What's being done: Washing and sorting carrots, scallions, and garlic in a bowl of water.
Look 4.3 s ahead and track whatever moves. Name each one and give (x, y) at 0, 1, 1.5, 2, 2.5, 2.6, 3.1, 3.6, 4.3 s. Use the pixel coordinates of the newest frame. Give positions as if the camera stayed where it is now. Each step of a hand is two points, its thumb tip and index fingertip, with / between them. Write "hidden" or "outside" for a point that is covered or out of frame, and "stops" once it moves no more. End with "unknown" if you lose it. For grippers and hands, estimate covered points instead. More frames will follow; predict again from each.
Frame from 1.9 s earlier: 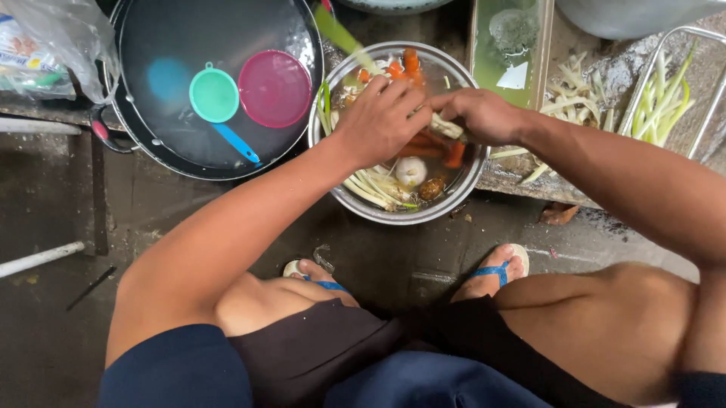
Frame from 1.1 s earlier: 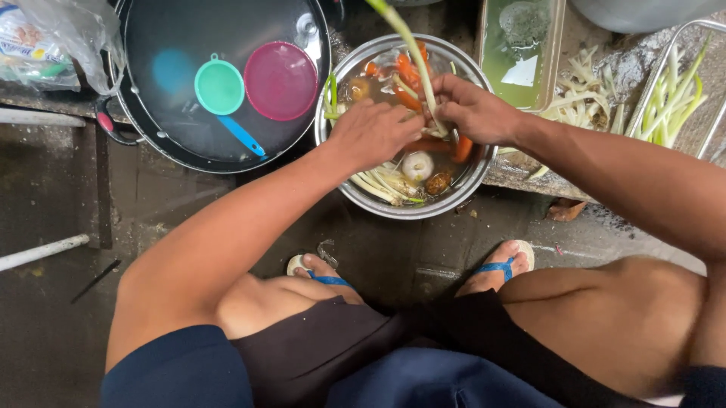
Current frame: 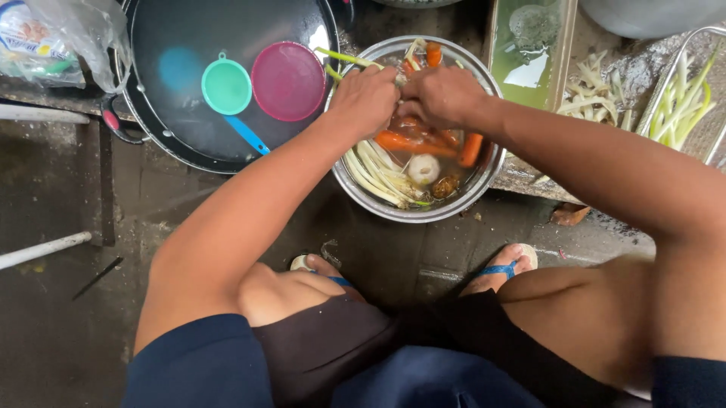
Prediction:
long scallion with green tip: (374, 67) (399, 57) (406, 59) stops
slender pale scallion stalk: hidden (397, 100) (389, 100) (414, 114) (425, 103) (430, 101) (433, 84) (453, 79) (416, 82)
left hand: (386, 107)/(385, 106) (384, 104)/(380, 97) (365, 102)/(362, 100) (402, 122)/(398, 118) (393, 116)/(397, 114) (395, 115)/(398, 118) (407, 109)/(409, 114) (421, 112)/(420, 124) (405, 96)/(399, 107)
right hand: (402, 112)/(416, 108) (413, 104)/(420, 99) (440, 122)/(420, 102) (427, 121)/(423, 87) (462, 101)/(461, 99) (459, 109)/(455, 99) (438, 108)/(448, 97) (430, 119)/(431, 113) (432, 125)/(427, 114)

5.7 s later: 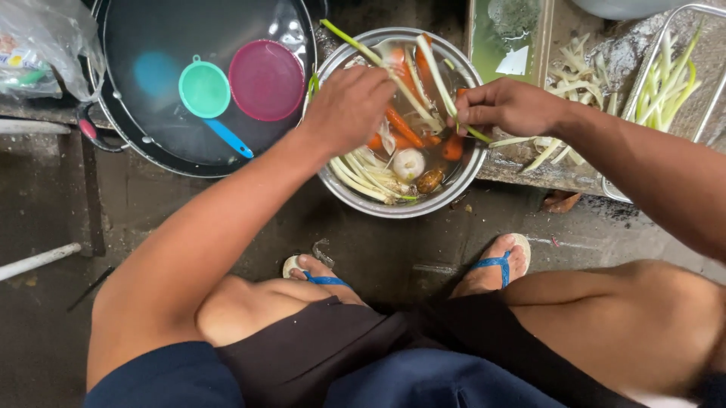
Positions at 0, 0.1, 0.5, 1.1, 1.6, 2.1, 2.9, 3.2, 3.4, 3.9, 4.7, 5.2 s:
long scallion with green tip: (383, 68) (383, 68) (383, 68) (383, 68) (383, 68) (383, 68) (383, 68) (383, 68) (383, 68) (361, 72) (342, 97) (342, 111)
slender pale scallion stalk: (445, 96) (440, 100) (447, 117) (435, 110) (413, 100) (515, 77) outside (686, 93) stops
short white scallion stalk: (416, 79) (416, 79) (416, 79) (416, 79) (416, 79) (416, 79) (416, 79) (416, 79) (416, 79) (403, 89) (437, 79) (415, 98)
left hand: (382, 101)/(390, 86) (419, 106)/(435, 87) (420, 127)/(428, 114) (417, 114)/(413, 118) (387, 81)/(391, 91) (363, 97)/(366, 94) (376, 153)/(376, 105) (362, 133)/(374, 104) (360, 124)/(370, 109) (387, 122)/(389, 104) (401, 133)/(412, 124) (411, 136)/(394, 138)
right hand: (461, 120)/(462, 135) (459, 120)/(458, 136) (455, 118)/(458, 142) (450, 123)/(438, 112) (448, 108)/(442, 104) (552, 76)/(558, 64) (696, 138)/(701, 149) (685, 99)/(702, 107) (557, 114)/(569, 109) (420, 118)/(428, 109) (430, 111)/(434, 107) (433, 155)/(432, 130)

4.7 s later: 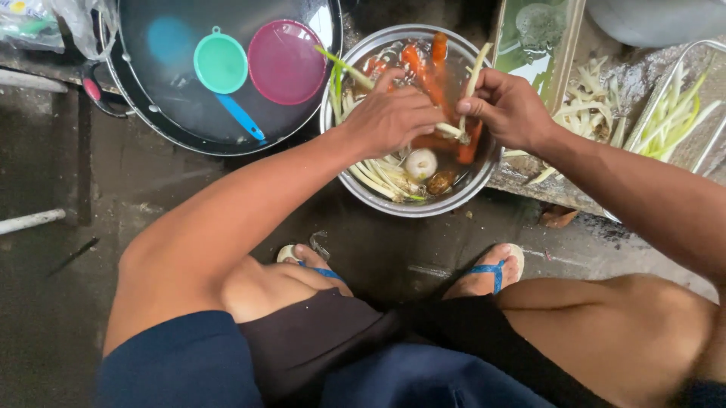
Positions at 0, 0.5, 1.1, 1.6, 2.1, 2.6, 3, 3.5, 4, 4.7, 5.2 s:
long scallion with green tip: (372, 86) (369, 100) (347, 107) (333, 111) (348, 98) (353, 95) (410, 108) (435, 93) (426, 113) (435, 110) (443, 101)
short white scallion stalk: (474, 77) (448, 94) (453, 81) (627, 47) hidden hidden hidden hidden hidden hidden hidden
left hand: (429, 128)/(441, 120) (439, 132)/(419, 133) (410, 127)/(400, 127) (391, 125)/(397, 121) (429, 118)/(415, 128) (417, 112)/(419, 110) (392, 99)/(384, 103) (392, 90)/(399, 81) (415, 113)/(418, 115) (427, 109)/(426, 114) (418, 117)/(421, 114)
right hand: (460, 109)/(464, 106) (457, 153)/(458, 129) (467, 129)/(480, 112) (628, 84)/(625, 75) (579, 85)/(572, 74) (426, 119)/(429, 103) (448, 123)/(449, 117) (486, 93)/(486, 80) (437, 124)/(441, 115) (446, 117)/(454, 118) (453, 94)/(463, 101)

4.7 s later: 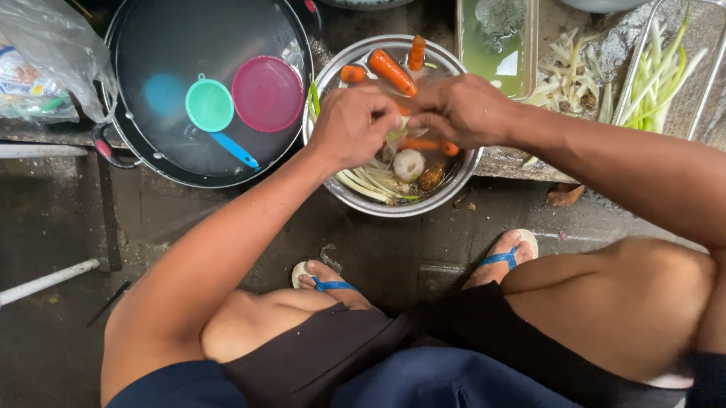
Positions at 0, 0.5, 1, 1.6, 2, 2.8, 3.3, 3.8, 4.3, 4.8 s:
long scallion with green tip: (404, 120) (412, 110) (459, 94) (421, 92) (428, 102) (413, 136) (461, 94) (446, 104) (457, 90) (454, 72)
left hand: (392, 121)/(393, 126) (387, 129)/(391, 126) (351, 136)/(356, 137) (367, 117)/(378, 104) (364, 107)/(371, 100) (646, 100)/(667, 84) (410, 100)/(402, 89) (411, 89)/(413, 85) (404, 87)/(409, 72) (433, 92)/(430, 84)
right hand: (416, 124)/(425, 124) (420, 102)/(431, 107) (455, 63)/(459, 71) (420, 130)/(428, 102) (424, 118)/(425, 114) (430, 166)/(430, 161) (447, 111)/(448, 94) (431, 116)/(443, 107) (440, 93)/(453, 89) (441, 81)/(448, 71)

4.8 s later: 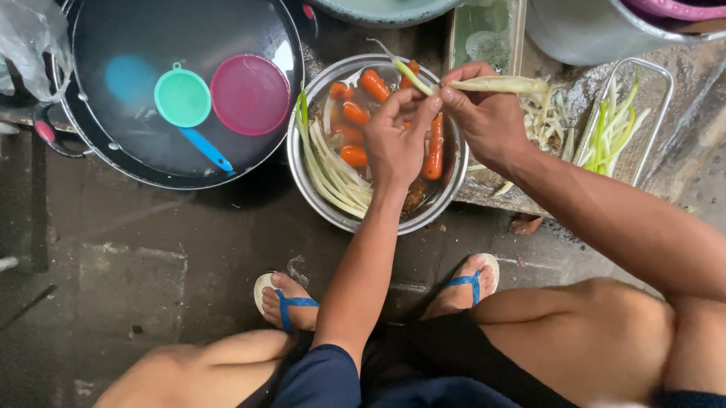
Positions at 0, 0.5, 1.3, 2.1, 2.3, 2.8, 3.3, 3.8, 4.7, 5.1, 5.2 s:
long scallion with green tip: (454, 86) (440, 101) (406, 101) (373, 113) (381, 119) (357, 126) (360, 124) (363, 121) (401, 116) (421, 113) (439, 113)
pale outer scallion layer: hidden hidden (442, 91) (409, 124) hidden hidden hidden hidden hidden (426, 146) (426, 146)
left hand: (434, 103)/(429, 95) (418, 95)/(413, 89) (420, 104)/(411, 95) (367, 131)/(362, 127) (365, 122)/(364, 126) (329, 131)/(330, 136) (341, 128)/(345, 134) (343, 124)/(343, 104) (356, 132)/(365, 129) (393, 124)/(402, 112) (394, 125)/(403, 116)
right hand: (441, 93)/(447, 85) (422, 123)/(427, 108) (425, 109)/(436, 114) (416, 161)/(421, 137) (398, 144)/(386, 120) (386, 125)/(383, 115) (373, 128)/(367, 113) (397, 121)/(405, 117) (396, 137)/(395, 131) (449, 114)/(454, 108) (476, 111)/(483, 108)

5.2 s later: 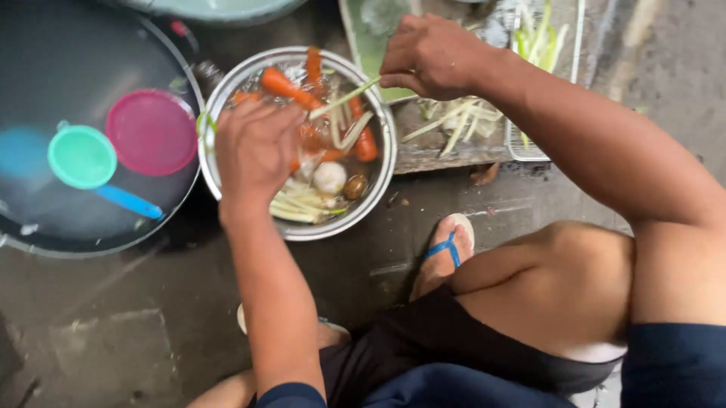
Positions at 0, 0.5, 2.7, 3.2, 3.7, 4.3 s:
long scallion with green tip: (345, 97) (390, 94) hidden hidden hidden hidden
left hand: (297, 126)/(303, 115) (356, 96)/(352, 85) (542, 178)/(509, 157) (256, 167)/(256, 168) (238, 166)/(244, 167) (245, 161)/(243, 153)
right hand: (387, 82)/(394, 77) (429, 98)/(434, 98) (545, 20)/(512, 16) (381, 112)/(384, 101) (296, 158)/(285, 145) (314, 156)/(301, 151)

